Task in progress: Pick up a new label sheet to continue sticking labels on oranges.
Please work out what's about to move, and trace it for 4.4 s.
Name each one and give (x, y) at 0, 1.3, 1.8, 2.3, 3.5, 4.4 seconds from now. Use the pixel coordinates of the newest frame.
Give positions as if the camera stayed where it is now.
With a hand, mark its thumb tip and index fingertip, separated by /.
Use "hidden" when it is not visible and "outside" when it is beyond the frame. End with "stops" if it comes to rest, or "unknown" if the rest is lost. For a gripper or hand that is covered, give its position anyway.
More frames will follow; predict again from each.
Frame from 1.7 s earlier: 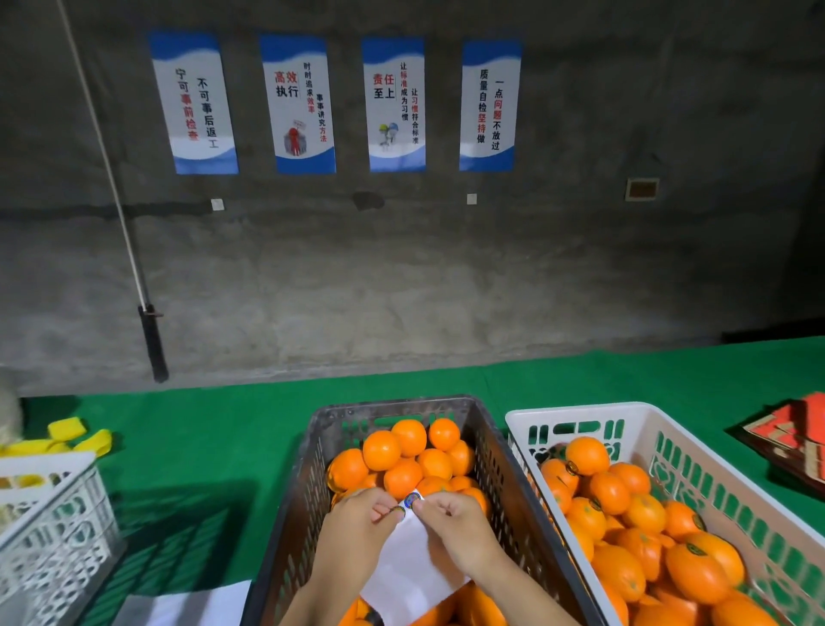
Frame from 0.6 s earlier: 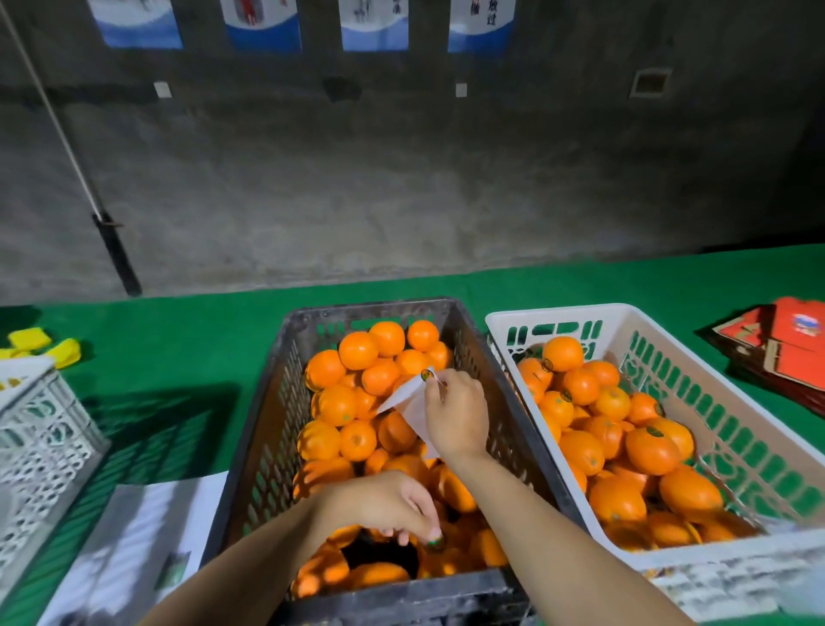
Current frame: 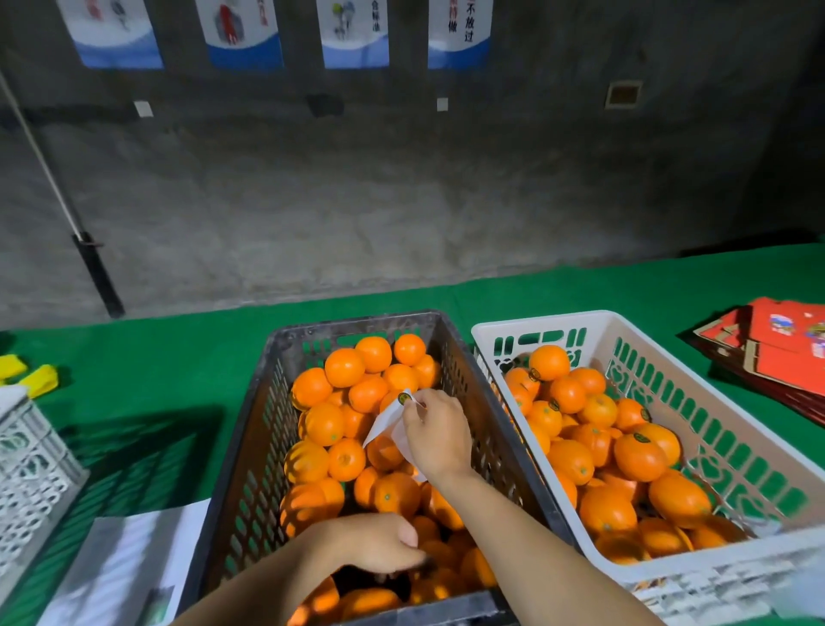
white label backing sheet: (393, 423) (367, 479) (349, 448) (357, 463) (358, 471) (360, 471)
left hand: (432, 556)/(403, 573) (348, 404)/(345, 413) (329, 403)/(324, 414) (340, 398)/(330, 412) (336, 400)/(329, 417) (339, 404)/(333, 421)
right hand: (410, 396)/(408, 404) (386, 402)/(382, 406) (416, 505)/(421, 503) (428, 520)/(438, 517) (429, 523)/(445, 515) (417, 564)/(434, 521)

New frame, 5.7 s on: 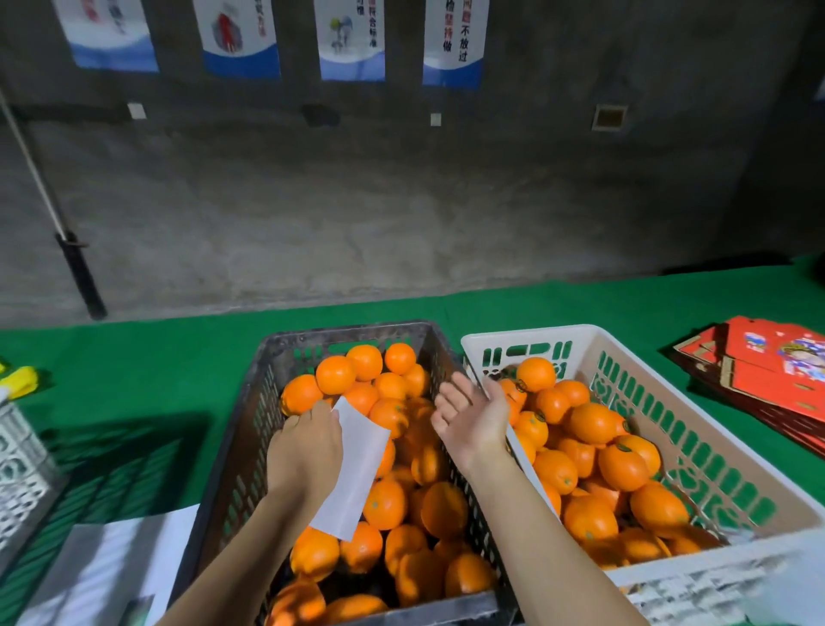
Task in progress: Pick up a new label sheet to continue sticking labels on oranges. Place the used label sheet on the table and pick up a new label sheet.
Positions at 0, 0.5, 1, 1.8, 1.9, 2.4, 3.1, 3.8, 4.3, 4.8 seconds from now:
white label backing sheet: (351, 467) (350, 448) (352, 442) (355, 447) (359, 438) (378, 400) (406, 345) (779, 371) outside outside
orange: (420, 577) (418, 580) (402, 577) (520, 397) (558, 429) stops
left hand: (331, 414)/(323, 426) (325, 410)/(321, 416) (322, 414)/(319, 424) (336, 411)/(330, 418) (341, 410)/(334, 421) (407, 485)/(400, 434) (354, 321)/(369, 330) (712, 346)/(703, 385) outside outside
right hand: (477, 376)/(447, 378) (402, 556)/(400, 526) (385, 569)/(396, 523) (532, 398)/(475, 365) (516, 384)/(455, 371) (402, 402)/(388, 388) (465, 305)/(456, 328) outside outside outside

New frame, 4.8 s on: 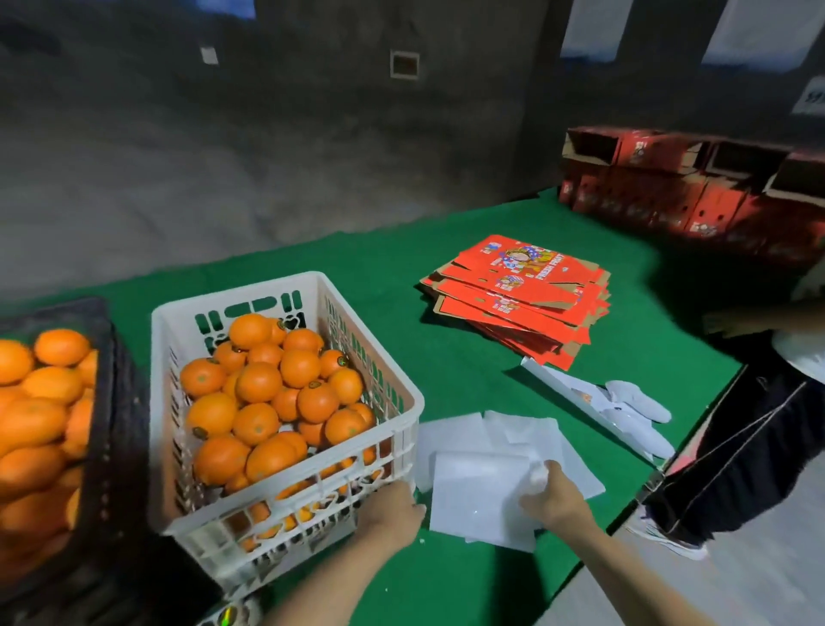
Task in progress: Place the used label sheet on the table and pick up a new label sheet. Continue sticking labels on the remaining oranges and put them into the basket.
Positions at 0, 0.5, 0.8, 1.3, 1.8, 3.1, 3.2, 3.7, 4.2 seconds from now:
sheet of round holographic labels: (232, 617) (232, 617) (232, 617) outside outside outside outside outside outside
left hand: (419, 502)/(407, 519) outside/(237, 623) outside outside outside outside outside outside outside
right hand: (528, 496)/(542, 475) (306, 575)/(310, 584) outside outside/(194, 611) outside outside outside outside outside

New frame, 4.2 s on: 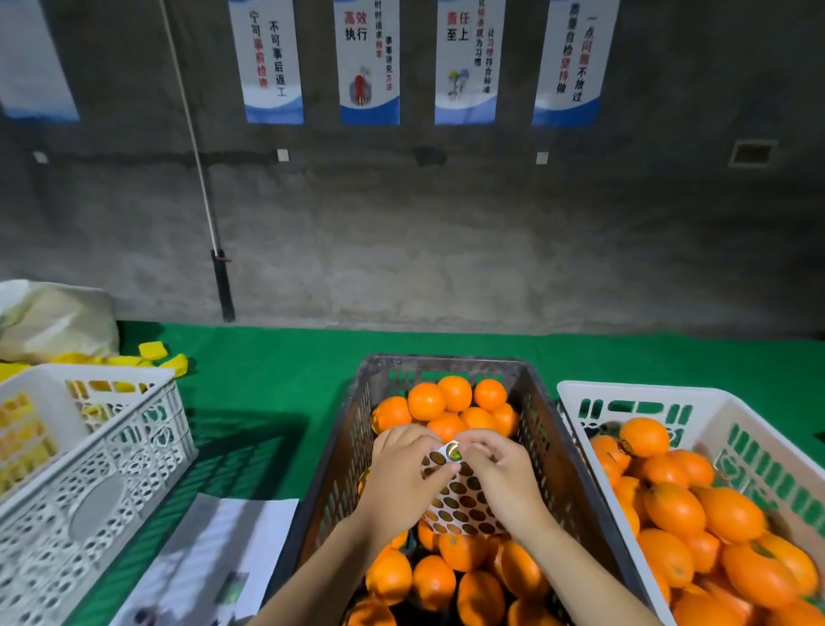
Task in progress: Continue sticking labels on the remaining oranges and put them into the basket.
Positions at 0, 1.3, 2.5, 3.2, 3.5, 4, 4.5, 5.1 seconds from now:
sheet of round holographic labels: (458, 493) (457, 534) (419, 470) (419, 467) (421, 472) (423, 481) (422, 450) (441, 470)
orange: (520, 568) (520, 568) (520, 568) (520, 568) (520, 568) (521, 572) (523, 404) (654, 534)
round holographic sticker: (455, 452) (454, 460) (506, 459) (514, 526) (516, 552) (520, 484) (525, 412) hidden
left hand: (459, 462)/(448, 450) (445, 452)/(458, 455) (383, 427)/(389, 422) (387, 423)/(396, 417) (390, 426)/(399, 420) (401, 431)/(405, 422) (381, 423)/(385, 424) (409, 429)/(413, 438)
right hand: (461, 444)/(452, 437) (458, 467)/(455, 455) (491, 452)/(495, 460) (530, 540)/(520, 543) (525, 533)/(520, 516) (526, 575)/(526, 545) (507, 405)/(532, 393) (634, 432)/(590, 424)

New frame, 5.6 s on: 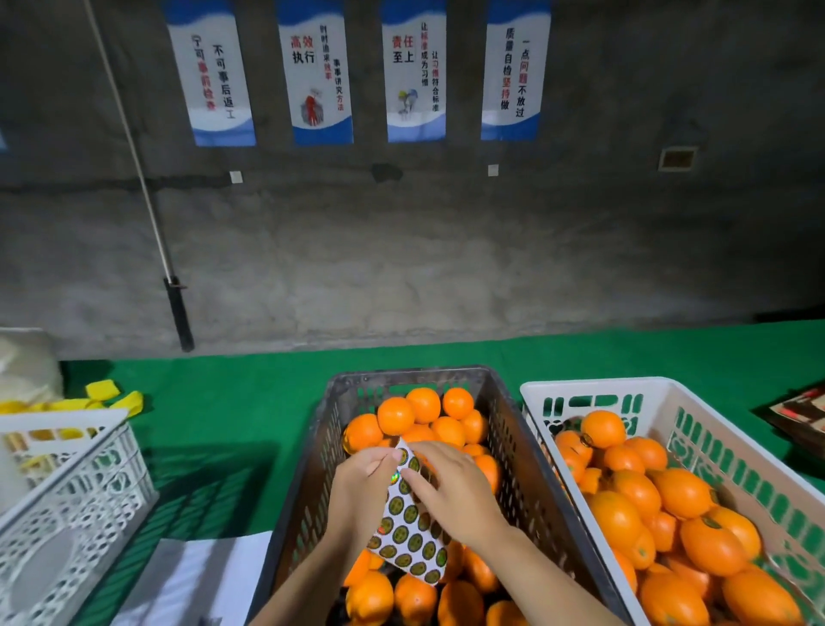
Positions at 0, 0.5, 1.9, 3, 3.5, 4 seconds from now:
sheet of round holographic labels: (407, 519) (417, 514) (434, 540) (424, 537) (416, 524) (416, 509)
round holographic sticker: hidden (414, 454) (409, 467) (411, 469) (414, 468) (430, 458)
left hand: (394, 454)/(405, 459) (405, 464)/(416, 453) (400, 474)/(411, 471) (404, 479)/(422, 477) (404, 457)/(412, 465) (370, 459)/(378, 480)
right hand: (405, 467)/(403, 440) (415, 460)/(413, 437) (421, 464)/(415, 467) (419, 465)/(413, 464) (421, 466)/(415, 468) (418, 464)/(416, 472)

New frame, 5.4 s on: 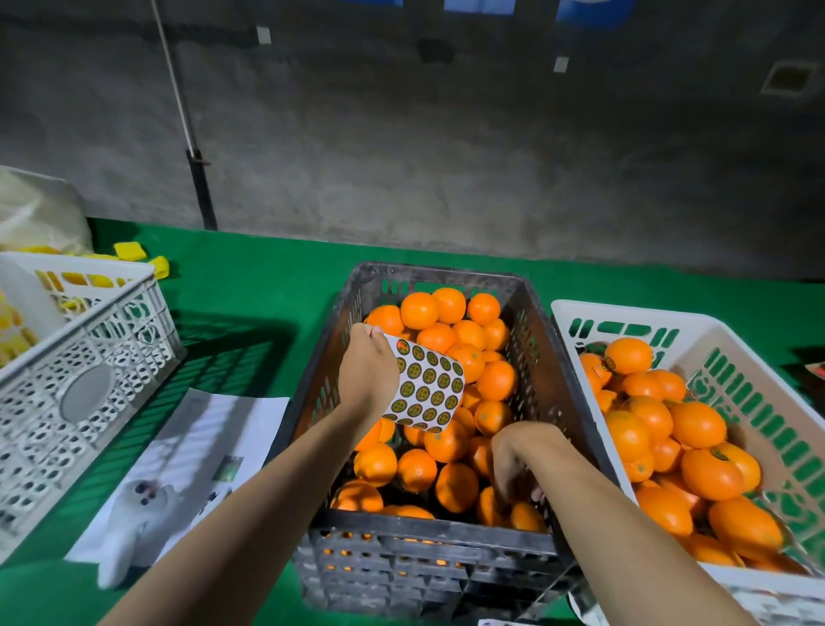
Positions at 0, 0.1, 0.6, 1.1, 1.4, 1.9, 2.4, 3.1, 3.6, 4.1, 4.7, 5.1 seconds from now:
sheet of round holographic labels: (420, 383) (422, 384) (424, 385) (411, 355) (419, 361) (423, 372) (431, 386) (439, 381) (436, 397) (418, 372) (421, 359) (425, 367)
orange: (494, 507) (494, 507) (499, 508) (507, 354) (564, 342) (649, 405) hidden hidden hidden hidden hidden hidden
round holographic sticker: hidden hidden hidden hidden hidden hidden hidden hidden (441, 357) (472, 359) (408, 508) (411, 515)
left hand: (373, 326)/(376, 341) (373, 327)/(375, 342) (372, 326)/(377, 340) (347, 318)/(356, 334) (360, 318)/(365, 332) (367, 319)/(374, 334) (406, 328)/(408, 355) (430, 350)/(431, 348) (425, 346)/(425, 355) (377, 320)/(375, 347) (369, 315)/(369, 328) (376, 316)/(376, 329)
right hand: (505, 496)/(516, 477) (501, 498)/(518, 476) (485, 521)/(497, 479) (533, 337)/(498, 362) (578, 346)/(533, 330) (607, 368)/(579, 317) (418, 370)/(428, 341) (435, 361)/(451, 381) (445, 357)/(440, 349) (453, 347)/(448, 355) (407, 491)/(407, 495) (401, 512)/(406, 510)

